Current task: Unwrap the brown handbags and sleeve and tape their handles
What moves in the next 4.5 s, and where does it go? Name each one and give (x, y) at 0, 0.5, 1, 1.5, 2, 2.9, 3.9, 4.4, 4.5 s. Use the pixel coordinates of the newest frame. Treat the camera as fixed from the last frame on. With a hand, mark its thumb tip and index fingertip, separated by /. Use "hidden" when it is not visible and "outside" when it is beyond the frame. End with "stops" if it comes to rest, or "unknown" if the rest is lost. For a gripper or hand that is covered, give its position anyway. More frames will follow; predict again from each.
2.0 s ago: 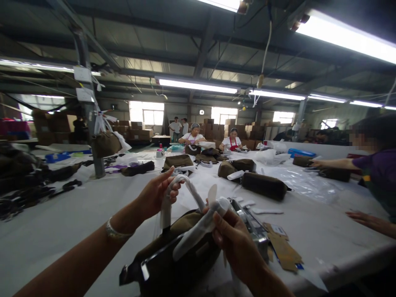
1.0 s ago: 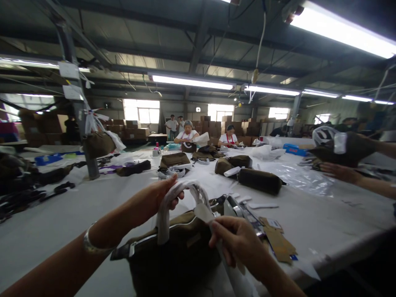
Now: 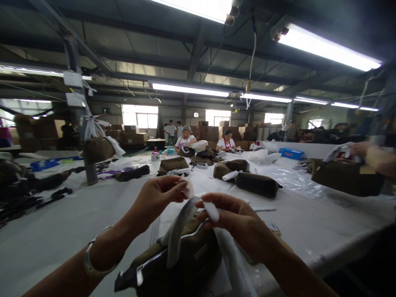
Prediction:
brown handbag with white-wrapped handles: (179, 260) (181, 257) (181, 257) (181, 257) (181, 257) (180, 242) hidden hidden hidden
white serrated strip: (201, 203) (192, 192) (191, 193) (192, 189) (206, 213) (193, 219) stops
small barcode hang tag: hidden hidden hidden hidden hidden hidden (266, 243) (265, 236) (275, 242)
left hand: (194, 185)/(190, 186) (191, 188)/(190, 183) (191, 186)/(194, 182) (200, 187)/(193, 169) (186, 178)/(189, 181) (180, 196)/(188, 181) unknown
right hand: (211, 209)/(203, 201) (192, 192)/(191, 207) (192, 191)/(191, 205) (196, 190)/(194, 184) (220, 213)/(212, 209) (244, 269)/(236, 256) (270, 239)/(269, 230) (267, 223)/(265, 224) (271, 217)/(269, 218)

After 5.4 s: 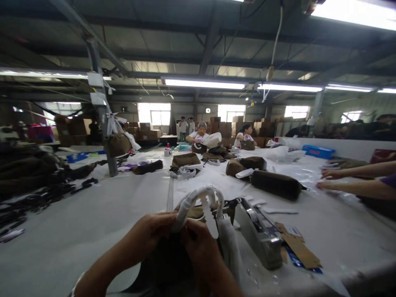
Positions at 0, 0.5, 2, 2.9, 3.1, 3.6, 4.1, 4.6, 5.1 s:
brown handbag with white-wrapped handles: (176, 252) (176, 250) (182, 245) stops
small barcode hang tag: hidden hidden (189, 255) (183, 259) stops
left hand: (164, 231)/(186, 221) (141, 232)/(146, 228) (178, 238)/(184, 235) (179, 242)/(184, 239) (178, 244)/(184, 241) (177, 243)/(181, 242) (177, 243)/(180, 244) (180, 243)/(181, 244) (178, 241)/(181, 241)
right hand: (182, 226)/(177, 232) (192, 241)/(188, 232) (189, 239)/(188, 239) (187, 242)/(188, 237) (188, 241)/(189, 237) (190, 243)/(186, 239) (188, 243)/(185, 240) (187, 244)/(184, 242) (185, 241)/(185, 236)

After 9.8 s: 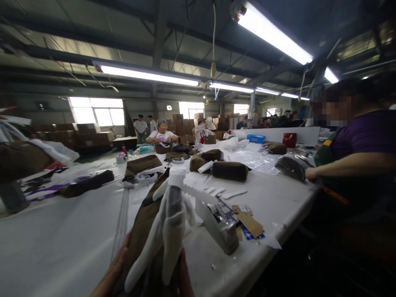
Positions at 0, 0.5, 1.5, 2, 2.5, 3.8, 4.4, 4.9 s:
brown handbag with white-wrapped handles: hidden (230, 164) (240, 182) stops
brown handbag with white-wrapped handles: (142, 167) (142, 167) (142, 167) (142, 167) (123, 170) (141, 247) (145, 252) (159, 269)

